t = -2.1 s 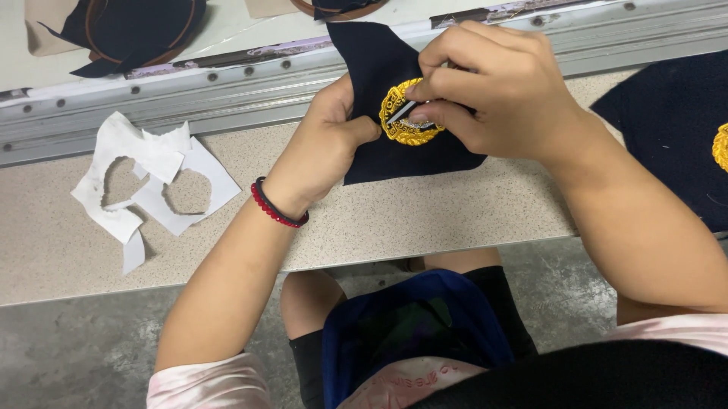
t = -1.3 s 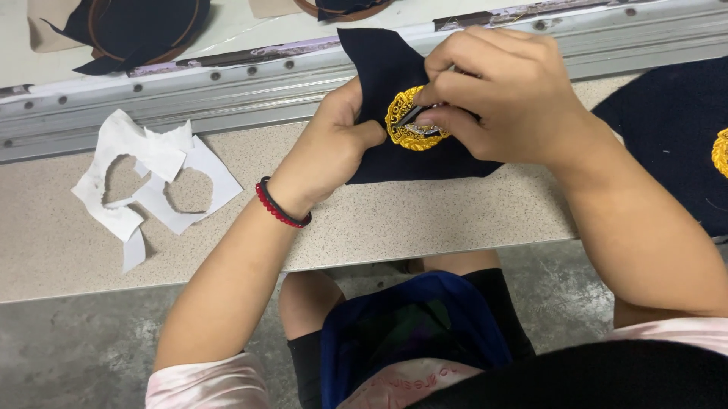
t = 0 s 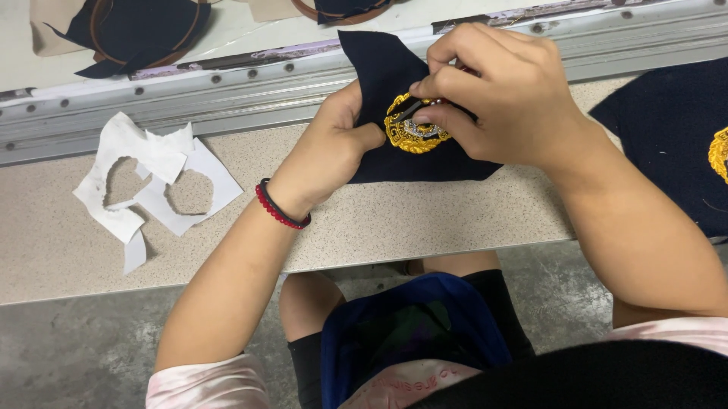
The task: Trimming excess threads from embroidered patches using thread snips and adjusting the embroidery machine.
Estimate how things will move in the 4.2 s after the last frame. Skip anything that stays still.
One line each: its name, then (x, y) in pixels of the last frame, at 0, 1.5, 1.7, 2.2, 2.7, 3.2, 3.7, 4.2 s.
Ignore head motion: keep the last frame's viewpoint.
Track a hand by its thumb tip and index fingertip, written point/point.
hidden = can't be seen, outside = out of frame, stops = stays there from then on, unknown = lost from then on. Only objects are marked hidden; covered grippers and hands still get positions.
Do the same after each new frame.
navy fabric piece with gold embroidered emblem: (409, 118) (404, 107) stops

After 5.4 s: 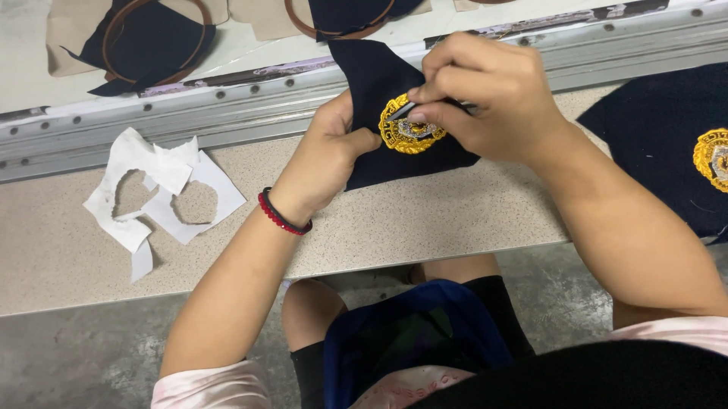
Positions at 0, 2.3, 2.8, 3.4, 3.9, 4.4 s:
red thread snips: (423, 103) (415, 125) (415, 129) (426, 75) (424, 118) (337, 4)
right hand: (404, 107)/(428, 103) (417, 157)/(410, 125) (411, 157)/(400, 119) (415, 97)/(419, 63) (416, 136)/(407, 105) (323, 18)/outside

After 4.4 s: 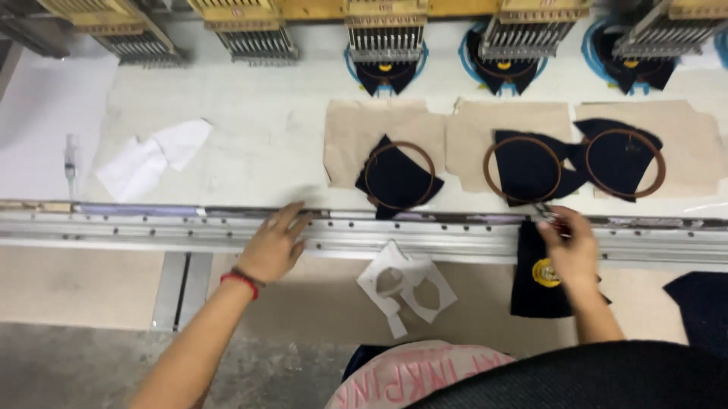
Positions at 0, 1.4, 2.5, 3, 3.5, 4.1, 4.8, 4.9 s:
red thread snips: (553, 219) (406, 81) (403, 79) (408, 79) (441, 106) (449, 149) stops
left hand: (303, 244)/(309, 216) (297, 223)/(290, 205) (297, 222)/(289, 204) (298, 222)/(290, 204) (405, 101)/(402, 73) (390, 41)/(390, 39) (383, 55)/(384, 59) (379, 50)/(381, 54)
right hand: (542, 224)/(551, 209) (393, 78)/(397, 73) (390, 76)/(398, 74) (394, 76)/(400, 71) (430, 108)/(438, 99) (440, 153)/(446, 141) (448, 150)/(447, 143) (442, 147)/(441, 140)

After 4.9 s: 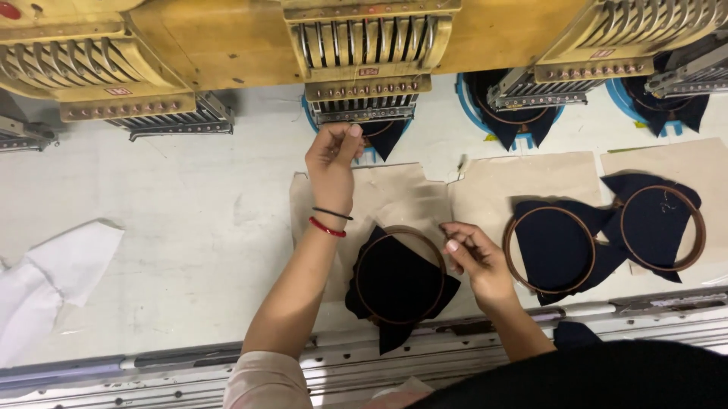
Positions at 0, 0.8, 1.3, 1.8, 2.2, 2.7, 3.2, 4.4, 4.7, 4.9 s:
red thread snips: (454, 242) (438, 235) (425, 215) (421, 210) (405, 195) stops
left hand: (355, 125)/(358, 130) (341, 85)/(366, 91) (377, 180)/(374, 187) (377, 183)/(375, 189) (375, 164)/(374, 165) (350, 113)/(358, 112) (356, 108)/(365, 108) (353, 142)/(359, 145) (368, 123)/(361, 109) (373, 118)/(372, 114)
right hand: (450, 242)/(445, 226) (444, 235)/(430, 230) (418, 216)/(415, 197) (410, 211)/(411, 196) (373, 166)/(364, 153) (379, 86)/(381, 88) (377, 90)/(379, 91) (379, 153)/(374, 148) (385, 172)/(382, 170) (393, 163)/(386, 157)

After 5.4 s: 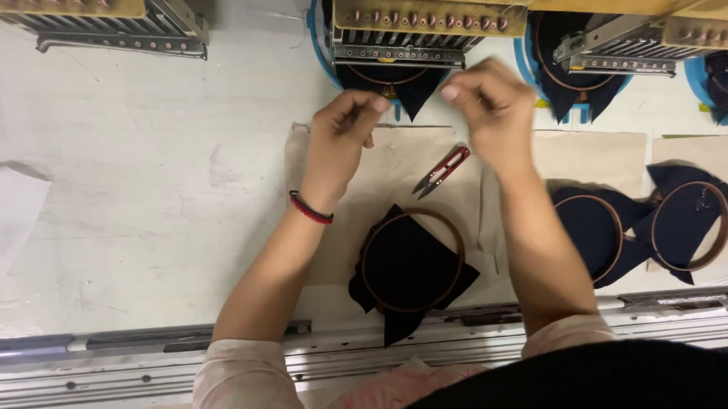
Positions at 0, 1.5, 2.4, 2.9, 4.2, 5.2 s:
left hand: (385, 107)/(389, 110) (394, 97)/(401, 100) (401, 62)/(401, 68) (400, 61)/(402, 68) (387, 73)/(386, 76) (385, 72)/(388, 83)
right hand: (441, 86)/(444, 93) (443, 78)/(447, 82) (430, 59)/(429, 59) (423, 54)/(425, 55) (406, 68)/(405, 78) (403, 65)/(404, 76)

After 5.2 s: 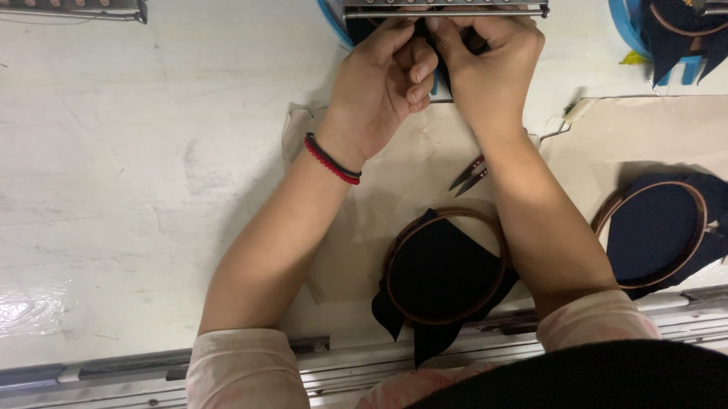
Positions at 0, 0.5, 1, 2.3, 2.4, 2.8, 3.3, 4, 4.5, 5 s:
left hand: (411, 29)/(416, 47) (414, 26)/(414, 45) (418, 15)/(421, 45) (415, 12)/(418, 40) (420, 11)/(421, 41) (416, 20)/(424, 44) (423, 30)/outside (414, 25)/(426, 33) (424, 28)/(445, 8) (424, 30)/outside
right hand: (436, 14)/(436, 31) (438, 8)/(447, 45) (453, 22)/(463, 61) (450, 19)/(446, 55) (449, 18)/(447, 59) (443, 18)/(465, 59) (441, 9)/(458, 56) (441, 7)/(468, 58) (438, 5)/(459, 55) (463, 29)/(445, 54)

